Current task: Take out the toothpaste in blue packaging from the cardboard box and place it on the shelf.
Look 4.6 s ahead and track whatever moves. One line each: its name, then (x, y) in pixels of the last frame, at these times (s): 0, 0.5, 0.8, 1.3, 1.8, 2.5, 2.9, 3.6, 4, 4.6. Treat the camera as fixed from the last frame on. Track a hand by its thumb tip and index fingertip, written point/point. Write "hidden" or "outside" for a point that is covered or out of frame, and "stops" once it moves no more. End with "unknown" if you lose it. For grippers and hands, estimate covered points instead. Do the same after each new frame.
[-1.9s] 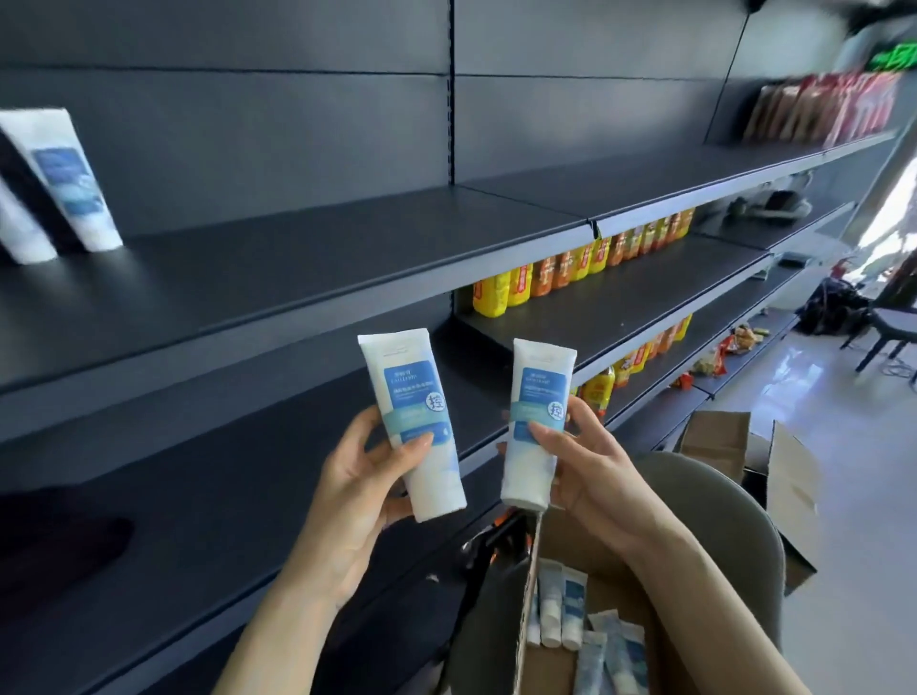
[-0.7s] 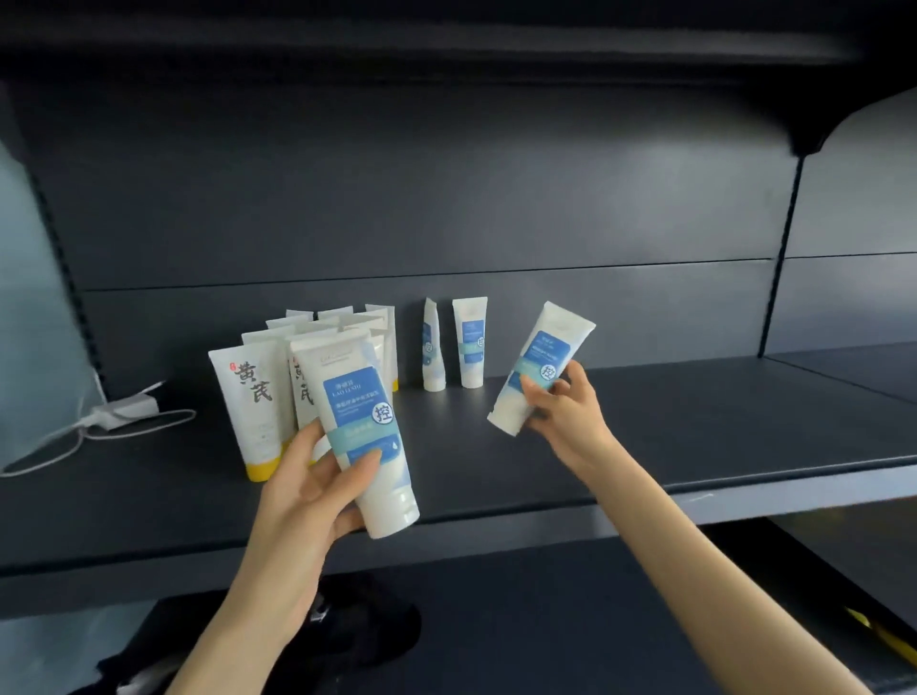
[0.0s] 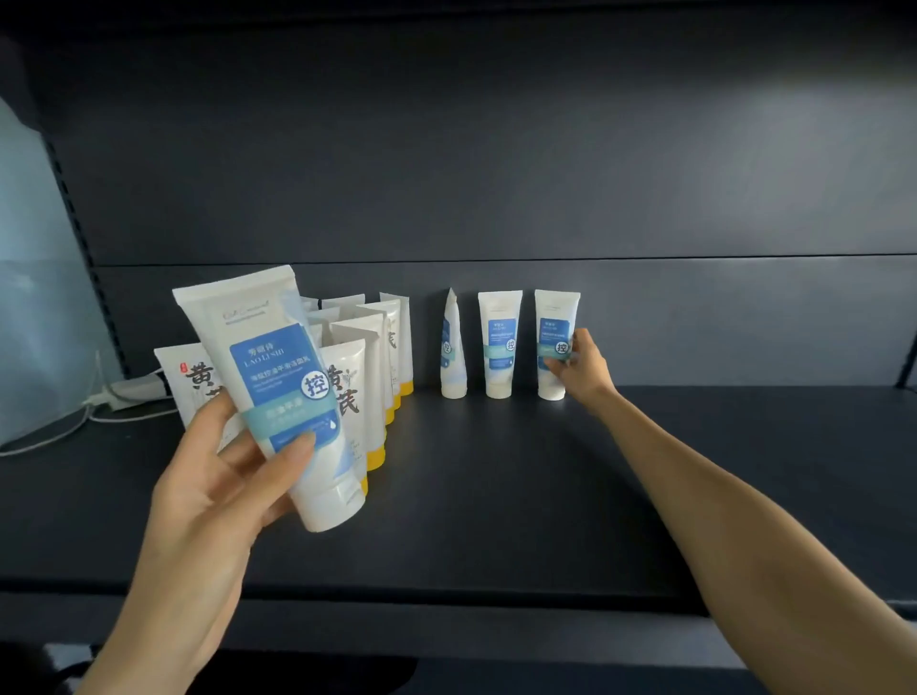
white tube with blue label: (279, 397) (303, 408) (299, 431) (283, 462) (307, 506) (447, 346) (441, 362) (438, 357) (421, 364) (421, 364)
left hand: (305, 450)/(297, 373) (329, 462)/(323, 384) (323, 467)/(317, 401) (318, 464)/(311, 426) (346, 487)/(327, 461) (308, 530)/(294, 441) (275, 565)/(266, 492) (255, 545)/(247, 467) (286, 557)/(286, 481) outside/(405, 578)
right hand: (547, 360)/(560, 346) (542, 364)/(565, 359) (544, 370)/(564, 342) (355, 561)/(387, 460) (305, 592)/(361, 457) (424, 384)/(461, 334) (426, 390)/(458, 357) (428, 386)/(456, 361) (472, 399)/(502, 369) outside

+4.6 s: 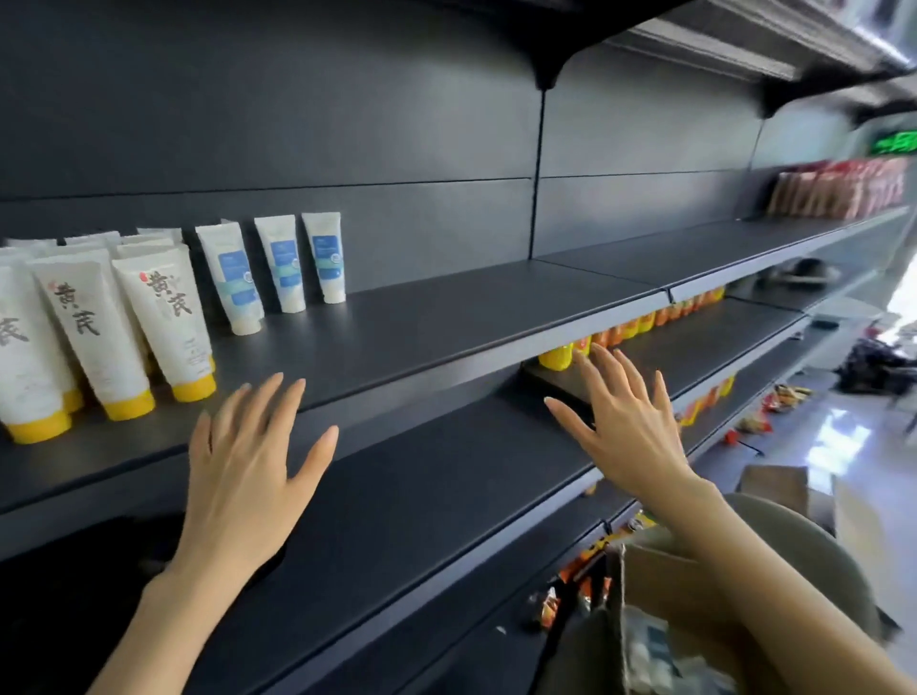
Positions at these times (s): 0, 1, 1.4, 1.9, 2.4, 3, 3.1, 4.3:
white tube with blue label: hidden outside outside outside outside outside outside (671, 631)
left hand: (332, 429)/(294, 394) (699, 521)/(660, 486) (688, 576)/(661, 543) (668, 625)/(643, 587) (662, 635)/(644, 597) (662, 651)/(640, 615) (663, 653)/(642, 616) (681, 641)/(681, 630)
right hand: (551, 400)/(576, 347) (847, 621)/(874, 584) (771, 670)/(789, 641) outside outside outside outside (704, 674)/(699, 664)

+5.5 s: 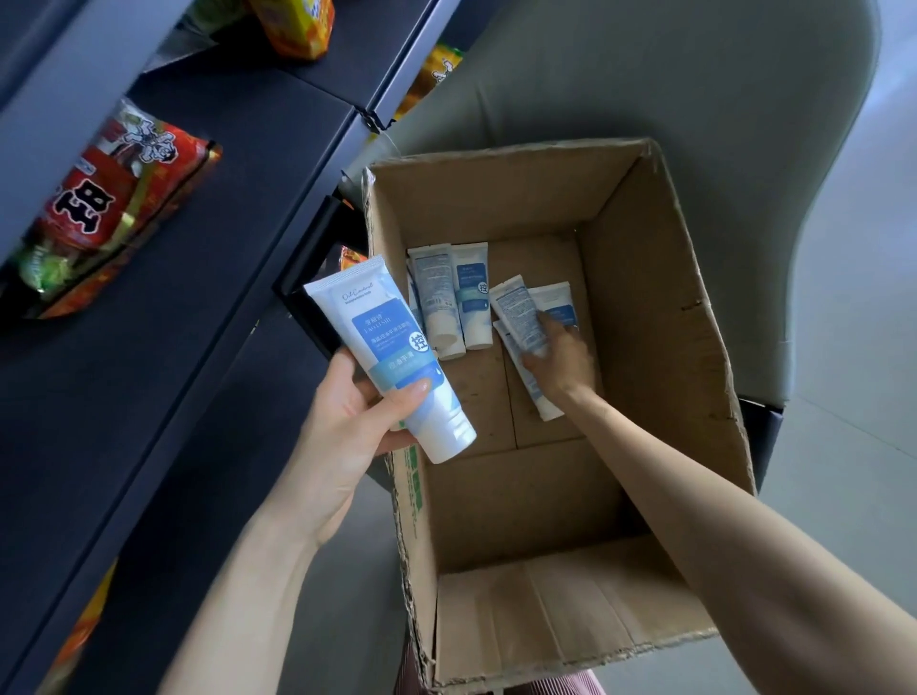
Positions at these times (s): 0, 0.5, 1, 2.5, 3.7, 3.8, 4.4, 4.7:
white tube with blue label: (396, 357) (363, 393) (232, 560) hidden hidden hidden hidden hidden
white tube with blue label: (521, 321) (549, 344) (478, 381) hidden hidden hidden hidden hidden
left hand: (426, 388)/(409, 333) (419, 426)/(380, 368) (304, 595)/(273, 490) unknown
right hand: (525, 349)/(538, 308) (540, 368)/(567, 333) (474, 430)/(471, 350) unknown

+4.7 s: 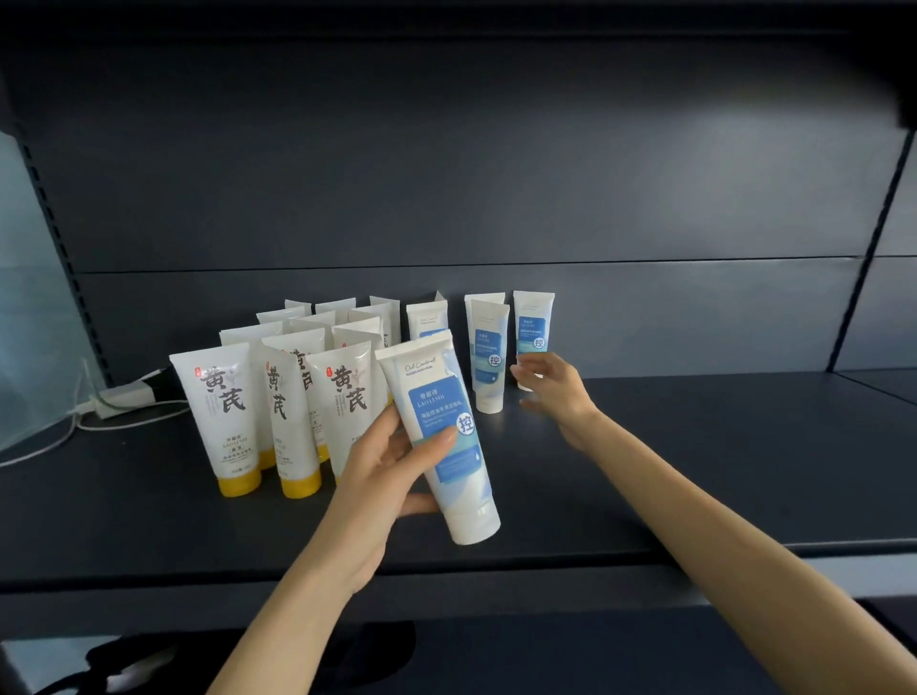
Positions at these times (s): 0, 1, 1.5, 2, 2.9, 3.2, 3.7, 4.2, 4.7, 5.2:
white tube with blue label: (444, 434) (481, 395) (506, 365) (564, 353) (538, 348) (535, 351) (535, 351) (535, 351) (535, 351) hidden
left hand: (454, 437)/(447, 395) (492, 406)/(466, 372) (498, 448)/(478, 375) (395, 511)/(372, 463) (354, 524)/(346, 467) (327, 513)/(319, 464) (354, 541)/(346, 473) (526, 629)/(506, 521) outside outside
right hand: (514, 366)/(517, 358) (472, 457)/(508, 377) (492, 415)/(516, 348) (545, 386)/(574, 353) (522, 381)/(547, 355) (541, 381)/(567, 359) (634, 469)/(686, 408) outside unknown

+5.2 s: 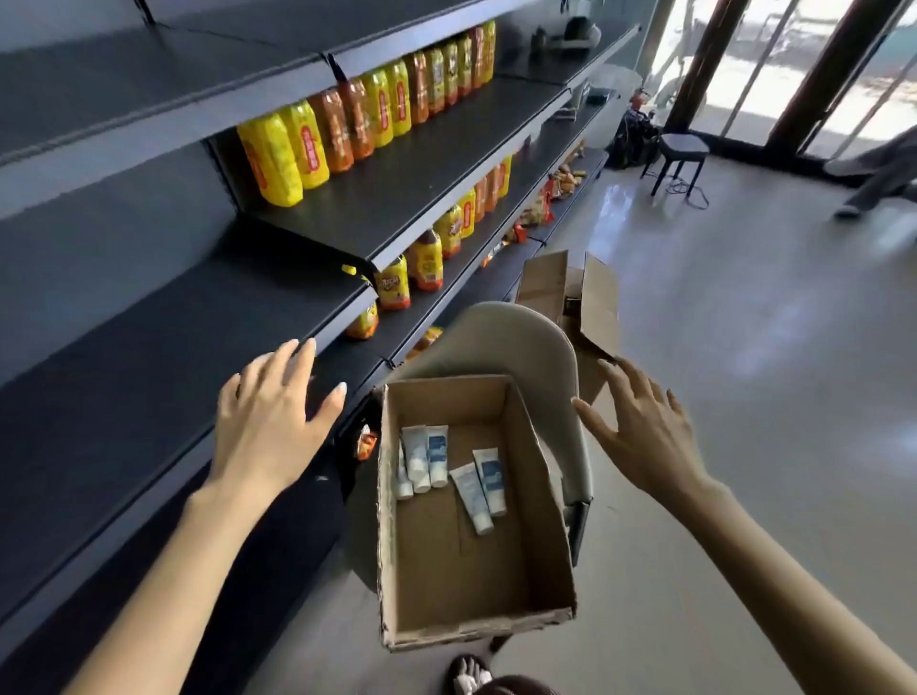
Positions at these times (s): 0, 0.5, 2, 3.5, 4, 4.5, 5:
white tube with blue label: (490, 480) (490, 480) (478, 486) (390, 462) (376, 467) (373, 475) (360, 471)
white tube with blue label: (471, 497) (471, 497) (471, 497) (471, 497) (461, 502) (460, 498) (433, 468)
left hand: (342, 384)/(304, 346) (367, 441)/(340, 419) (422, 465)/(415, 446) (388, 461)/(393, 453) (376, 466)/(383, 460) (372, 474)/(378, 467) (359, 470)/(365, 461)
right hand: (575, 400)/(602, 356) (527, 468)/(549, 445) (467, 505)/(483, 500) (447, 498)/(463, 486) (453, 512)/(470, 493) (445, 518)/(468, 492) (431, 496)/(427, 461)

